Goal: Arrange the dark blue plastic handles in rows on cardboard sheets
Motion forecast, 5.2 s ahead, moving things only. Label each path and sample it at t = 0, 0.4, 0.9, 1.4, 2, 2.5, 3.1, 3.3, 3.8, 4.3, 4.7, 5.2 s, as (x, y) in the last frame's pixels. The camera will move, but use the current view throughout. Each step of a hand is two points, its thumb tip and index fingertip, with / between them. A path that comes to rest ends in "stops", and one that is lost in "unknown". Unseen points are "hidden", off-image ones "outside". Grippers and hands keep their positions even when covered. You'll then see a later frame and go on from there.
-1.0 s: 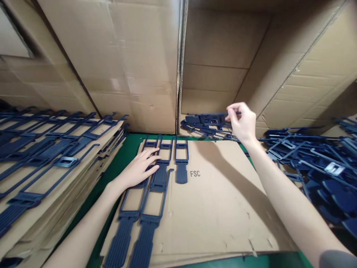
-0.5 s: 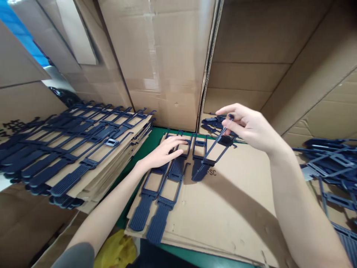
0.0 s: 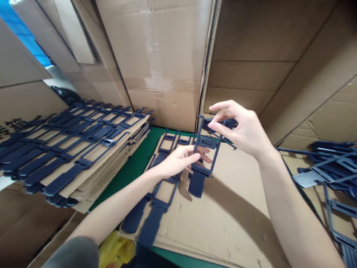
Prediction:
dark blue plastic handle: (204, 159) (198, 184) (192, 199) (190, 205) (189, 202) (189, 203) (190, 204) (191, 203) (189, 199) stops
dark blue plastic handle: hidden hidden hidden hidden hidden hidden hidden hidden (220, 135) (219, 133) (227, 133) (245, 107)
left hand: (204, 155)/(211, 153) (202, 183)/(206, 182) (181, 195)/(189, 180) (174, 214)/(186, 195) (185, 232)/(190, 194) (185, 238)/(193, 202) (186, 235)/(192, 203) (186, 233)/(192, 202) (194, 198)/(202, 177) (215, 156)/(212, 141) (211, 153)/(211, 143) (210, 153)/(210, 143)
right hand: (211, 125)/(210, 112) (219, 164)/(214, 164) (217, 168)/(212, 170) (214, 171)/(208, 171) (210, 173)/(205, 170) (208, 172)/(204, 168) (206, 170)/(205, 169) (207, 168)/(206, 167) (224, 143)/(225, 138) (225, 140)/(223, 138) (225, 134)/(223, 136) (247, 105)/(240, 114)

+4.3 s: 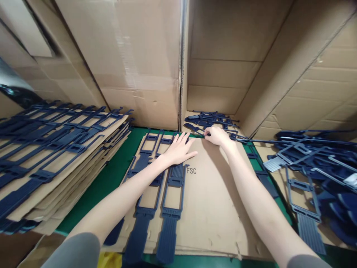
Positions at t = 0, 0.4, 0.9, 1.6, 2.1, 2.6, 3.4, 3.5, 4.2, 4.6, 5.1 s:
dark blue plastic handle: (201, 131) (208, 130) (221, 105) (228, 121) (206, 144) (204, 162) (201, 155) (201, 154) stops
left hand: (197, 153)/(194, 140) (194, 151)/(193, 141) (193, 151)/(193, 142) (193, 151)/(193, 142) (190, 151)/(194, 140) (190, 151)/(194, 141) (190, 151)/(194, 138) (191, 150)/(195, 138) (192, 150)/(192, 143) stops
right hand: (207, 137)/(205, 136) (206, 131)/(205, 133) (222, 103)/(217, 112) (219, 113)/(215, 117) (210, 145)/(209, 147) (209, 146)/(200, 152) (202, 147)/(202, 143) (200, 146)/(200, 142) (201, 150)/(199, 144) (201, 149)/(198, 144) (211, 133)/(213, 127)

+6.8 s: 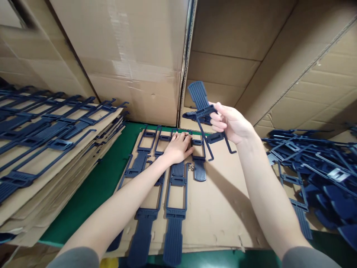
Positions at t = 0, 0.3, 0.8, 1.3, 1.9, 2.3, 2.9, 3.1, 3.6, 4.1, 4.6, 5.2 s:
dark blue plastic handle: (209, 122) (232, 134) (259, 186) (262, 215) (221, 206) (210, 201) (203, 203) (203, 203) (200, 201) stops
dark blue plastic handle: (255, 161) (255, 161) (255, 161) (255, 161) (255, 161) (255, 161) (255, 161) (255, 161) (255, 161) (255, 161) (258, 158) (242, 156)
left hand: (193, 148)/(192, 139) (193, 147)/(192, 139) (193, 147)/(192, 139) (194, 147)/(193, 138) (194, 147)/(194, 139) (194, 147)/(194, 139) (194, 147)/(195, 139) (193, 146)/(194, 139) (212, 173)/(214, 153) unknown
right hand: (215, 104)/(209, 108) (237, 114)/(238, 115) (268, 194)/(277, 192) (261, 210)/(250, 198) (227, 193)/(227, 185) (215, 188)/(215, 185) (210, 191)/(209, 181) (211, 192)/(208, 181) (237, 141)/(235, 139) (255, 154)/(255, 156) (259, 153)/(265, 157) (246, 148)/(243, 148)

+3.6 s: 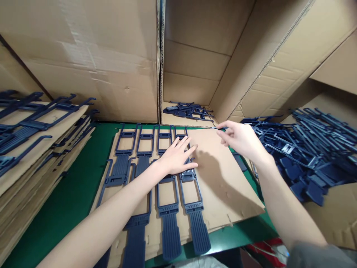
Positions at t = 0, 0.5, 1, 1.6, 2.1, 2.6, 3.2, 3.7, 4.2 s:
dark blue plastic handle: (234, 152) (232, 149) (235, 146) (223, 146) (204, 145) (200, 146) stops
dark blue plastic handle: hidden (228, 128) (228, 128) (228, 128) (228, 128) (228, 128) (231, 130) (241, 117) (275, 157)
right hand: (218, 133)/(216, 130) (232, 142)/(232, 144) (235, 141)/(239, 144) (225, 138)/(222, 139) (206, 141)/(207, 138) (200, 141)/(203, 139) (225, 130)/(224, 128) (242, 113)/(240, 110) (267, 140)/(251, 143)

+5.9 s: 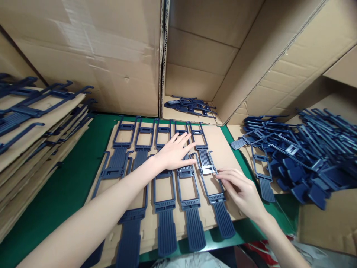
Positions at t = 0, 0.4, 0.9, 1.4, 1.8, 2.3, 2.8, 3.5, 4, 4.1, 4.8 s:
dark blue plastic handle: (262, 169) (262, 169) (262, 169) (262, 169) (262, 169) (262, 170) (255, 168) (231, 162) (228, 152) (228, 152) (213, 144)
right hand: (225, 182)/(216, 179) (223, 183)/(215, 177) (216, 185)/(209, 176) (214, 186)/(207, 174) (214, 186)/(207, 175) (258, 175)/(268, 167) (254, 174)/(253, 172) (233, 169)/(232, 168) (226, 157)/(229, 153) (224, 155)/(230, 148) (213, 145)/(215, 139)

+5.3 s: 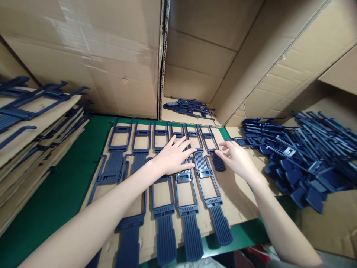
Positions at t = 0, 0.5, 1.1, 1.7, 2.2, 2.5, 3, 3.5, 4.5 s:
dark blue plastic handle: (245, 142) (245, 142) (247, 142) (251, 150) (248, 185) (243, 185) (236, 191) (231, 190) (229, 188)
right hand: (216, 151)/(218, 148) (209, 174)/(211, 176) (235, 147)/(224, 138) (248, 153)/(244, 153) (247, 193)/(243, 190) (245, 202)/(243, 195) (242, 235)/(235, 209) (236, 236)/(227, 201) (222, 181)/(219, 164)

